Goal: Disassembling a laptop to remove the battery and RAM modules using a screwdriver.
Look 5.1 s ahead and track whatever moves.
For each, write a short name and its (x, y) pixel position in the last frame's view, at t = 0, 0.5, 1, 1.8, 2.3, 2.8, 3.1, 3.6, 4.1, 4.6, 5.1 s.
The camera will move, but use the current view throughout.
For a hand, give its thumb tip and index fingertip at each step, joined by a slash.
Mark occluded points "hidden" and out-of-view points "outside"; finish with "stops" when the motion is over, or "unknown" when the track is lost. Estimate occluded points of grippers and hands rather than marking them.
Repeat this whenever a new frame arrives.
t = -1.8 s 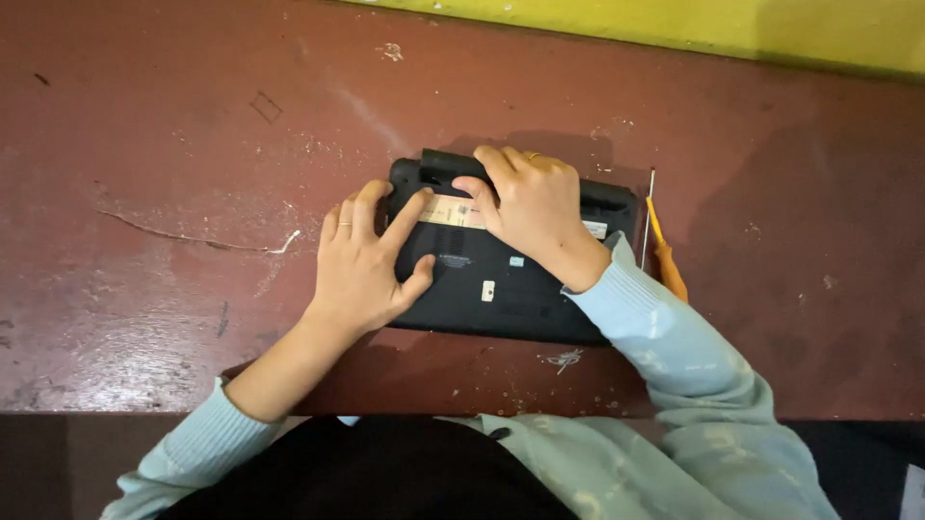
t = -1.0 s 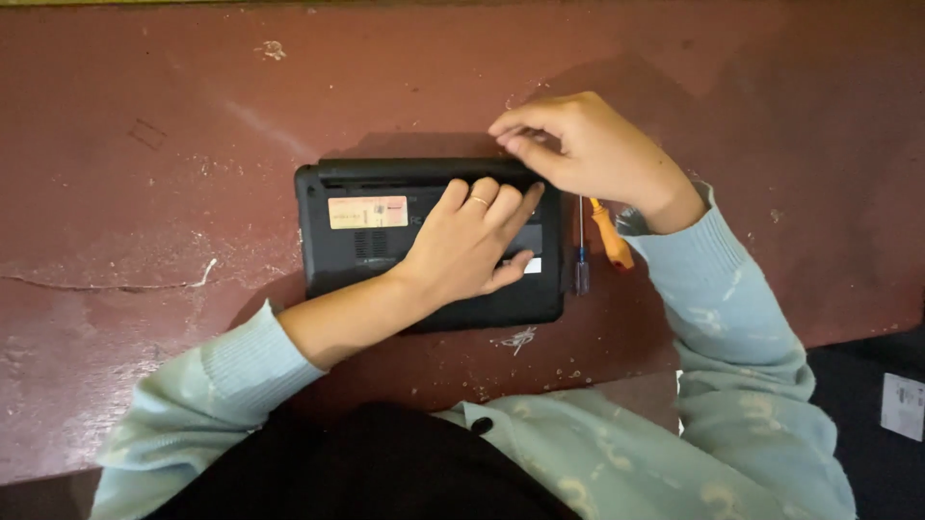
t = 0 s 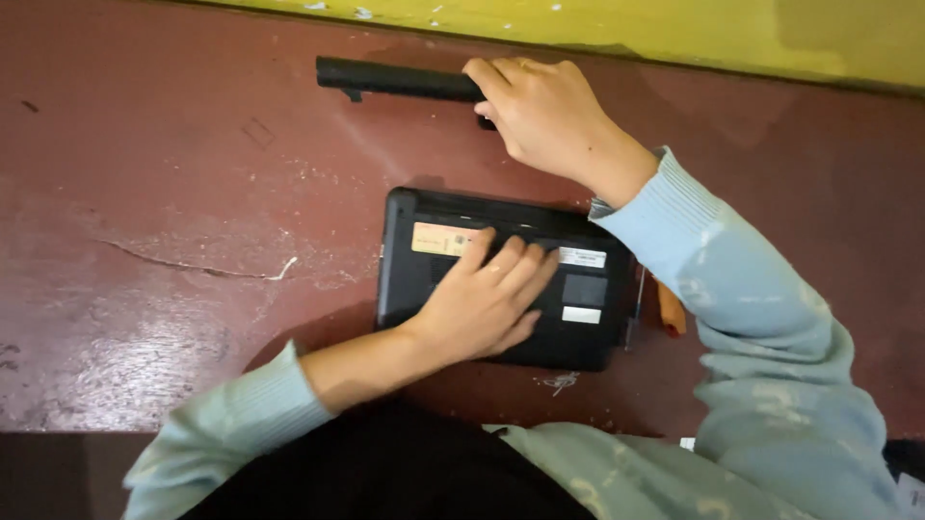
orange screwdriver with red cap: (669, 303) (669, 303) (669, 303) (665, 344) (641, 351) (644, 341) (649, 334) (641, 329) (638, 323) (627, 328) (635, 326)
left hand: (536, 317)/(557, 251) (478, 364)/(507, 294) (498, 348)/(520, 284) (518, 341)/(524, 275) (515, 342)/(522, 276) (553, 347)/(553, 274) (630, 344)/(660, 336) (633, 359)/(690, 305) (639, 384)/(677, 324) (639, 374)/(634, 319) (628, 341)/(619, 311)
right hand: (482, 103)/(482, 81) (544, 132)/(552, 56) (664, 310)/(686, 298) (660, 356)/(675, 330) (631, 370)/(652, 332) (660, 368)/(659, 383) (665, 340)/(634, 363) (675, 356)/(646, 327) (655, 337)/(651, 303) (652, 351)/(639, 344) (630, 349)/(635, 313)

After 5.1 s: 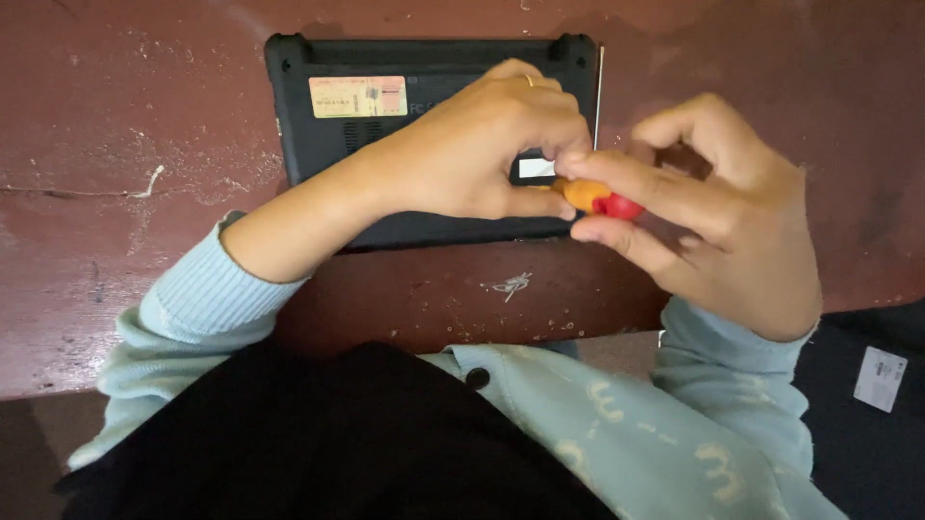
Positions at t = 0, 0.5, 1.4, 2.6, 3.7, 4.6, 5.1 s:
orange screwdriver with red cap: (581, 194) (576, 193) (566, 190) (495, 210) hidden (412, 202) (440, 194)
left hand: (575, 214)/(558, 173) (569, 223)/(558, 191) (589, 238)/(567, 142) (403, 260)/(442, 125) (430, 235)/(418, 247) (447, 227)/(449, 232) (500, 221)/(431, 172)
right hand: (572, 214)/(571, 160) (574, 211)/(585, 162) (562, 215)/(552, 133) (480, 219)/(532, 238) (470, 213)/(413, 254) (464, 212)/(413, 240) (430, 205)/(425, 171)

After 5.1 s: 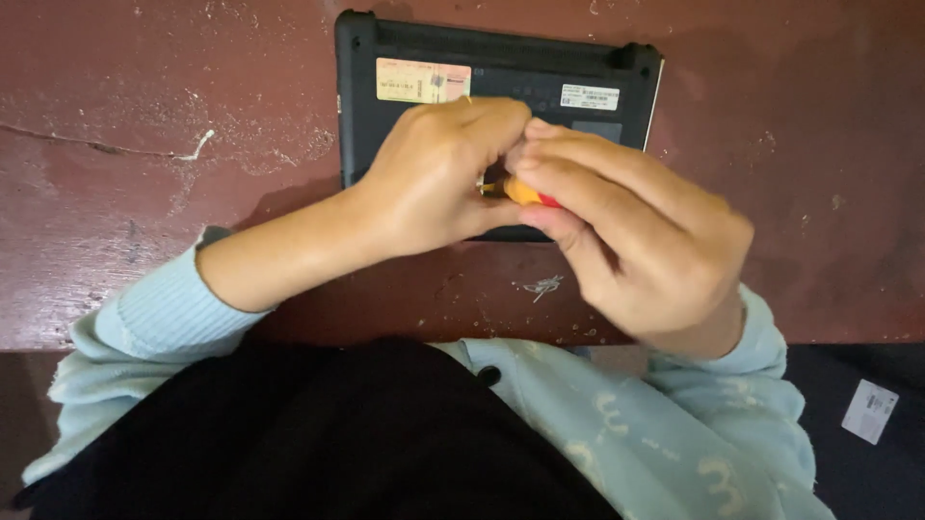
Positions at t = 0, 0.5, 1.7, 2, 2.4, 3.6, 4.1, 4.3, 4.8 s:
orange screwdriver with red cap: (520, 191) (512, 206) (499, 191) (524, 215) (502, 201) (502, 200) (751, 262) (730, 262) (690, 256)
left hand: (567, 223)/(505, 167) (515, 227)/(488, 205) (511, 237)/(548, 175) (524, 225)/(518, 192) (504, 238)/(514, 225) (564, 194)/(493, 162) (525, 248)/(540, 175) (526, 246)/(528, 181) (529, 244)/(524, 180)
right hand: (523, 202)/(520, 167) (557, 209)/(491, 246) (542, 214)/(512, 220) (526, 224)/(504, 187) (538, 216)/(510, 214) (492, 241)/(481, 170) (748, 270)/(813, 266) (727, 271)/(781, 273) (682, 297)/(689, 275)

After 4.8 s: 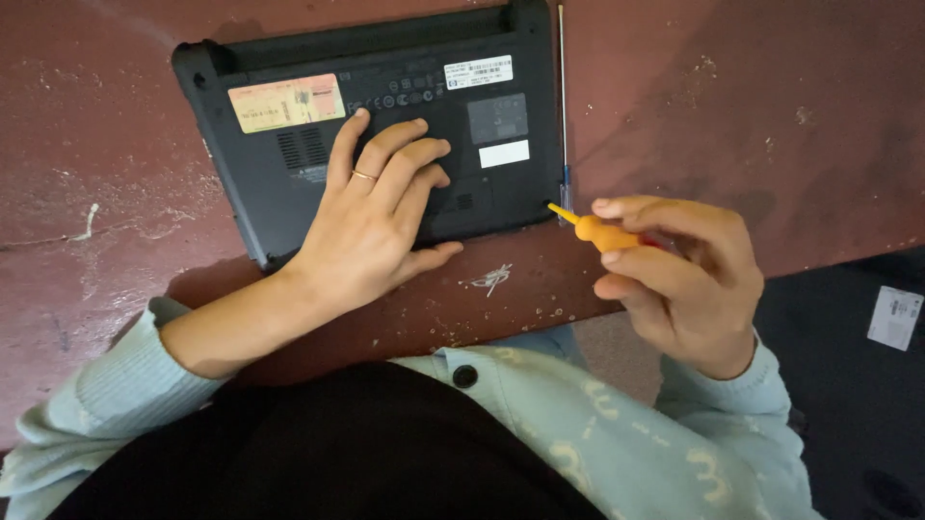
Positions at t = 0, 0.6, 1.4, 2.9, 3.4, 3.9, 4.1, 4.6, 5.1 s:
orange screwdriver with red cap: (607, 235) (619, 221) (610, 217) (606, 231) (605, 229) (613, 219) (613, 235) (618, 236) (619, 216)
left hand: (463, 243)/(434, 180) (615, 236)/(613, 248) (629, 267)/(612, 201) (590, 253)/(616, 244) (607, 287)/(619, 198) (615, 264)/(621, 196) (599, 254)/(609, 240) (607, 236)/(610, 228) (604, 252)/(595, 203)
right hand: (605, 284)/(611, 257) (645, 238)/(604, 254) (626, 232)/(634, 208) (636, 277)/(601, 247) (639, 241)/(631, 230) (636, 233)/(653, 199) (614, 284)/(621, 216) (623, 297)/(624, 218) (631, 227)/(694, 207)

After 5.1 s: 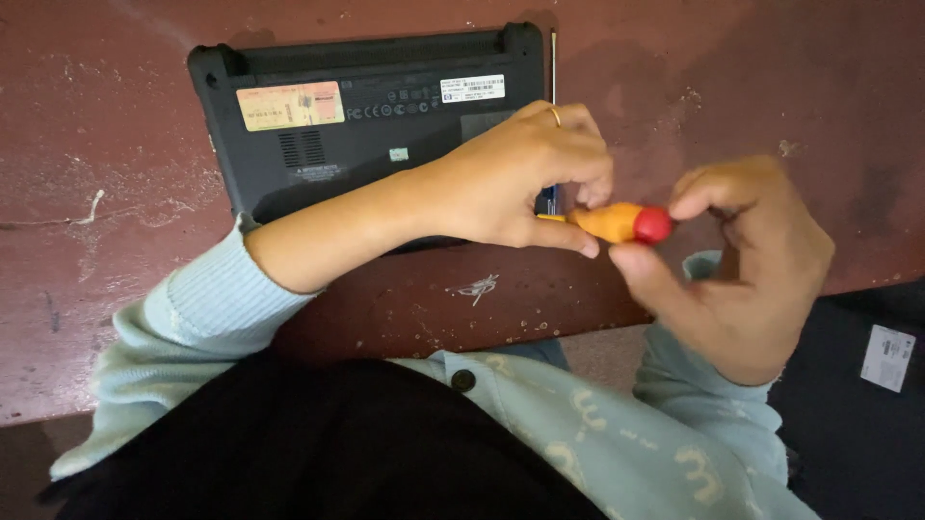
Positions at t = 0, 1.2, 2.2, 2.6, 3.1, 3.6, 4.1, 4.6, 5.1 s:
orange screwdriver with red cap: (607, 222) (616, 228) (604, 239) (611, 240) (677, 264) (581, 149) (604, 77) (659, 140) (552, 163)
small black screw: hidden hidden hidden hidden (528, 198) (403, 177) (280, 156) (159, 135) (159, 135)
left hand: (593, 258)/(585, 210) (508, 226)/(547, 190) (513, 222)/(548, 189) (510, 222)/(546, 192) (533, 215)/(535, 210) (174, 141)/(166, 109) (151, 160)/(129, 91) (385, 255)/(375, 178) (430, 254)/(385, 184)
right hand: (617, 231)/(675, 213) (584, 223)/(616, 209) (574, 240)/(601, 215) (585, 239)/(611, 218) (647, 266)/(684, 234) (577, 156)/(614, 129) (644, 67)/(653, 67) (716, 124)/(786, 67) (562, 142)/(610, 77)

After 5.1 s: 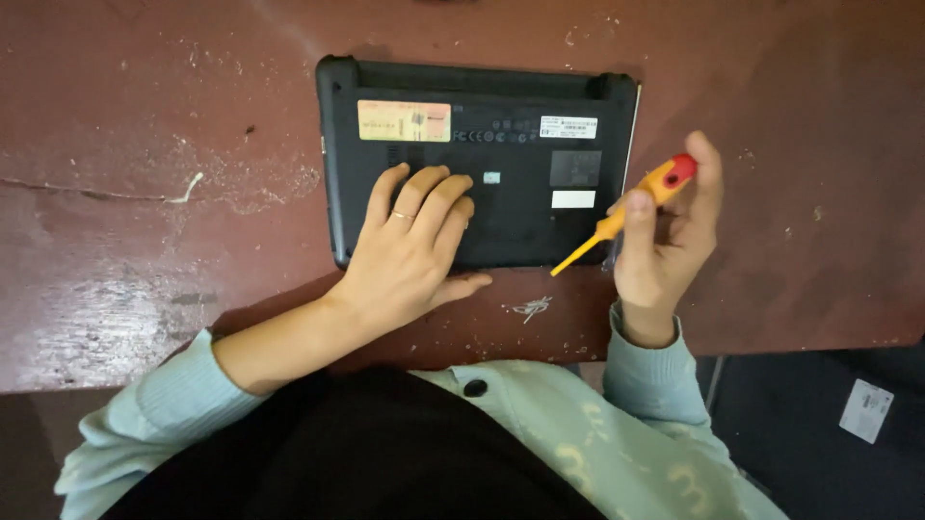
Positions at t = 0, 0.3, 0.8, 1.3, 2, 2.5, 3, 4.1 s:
orange screwdriver with red cap: (627, 209) (727, 215) (725, 191) (636, 260) (624, 267) (618, 245) (618, 251) (692, 151)
left hand: (487, 275)/(463, 206) (493, 272)/(457, 200) (509, 269)/(508, 202) (517, 270)/(510, 202) (521, 267)/(515, 207) (518, 270)/(511, 207) (529, 277)/(506, 203) (526, 272)/(515, 200)
right hand: (642, 193)/(696, 143) (763, 175)/(822, 142) (746, 165)/(837, 130) (621, 270)/(716, 280) (608, 281)/(655, 299) (631, 287)/(639, 261) (642, 291)/(615, 275) (689, 104)/(748, 54)

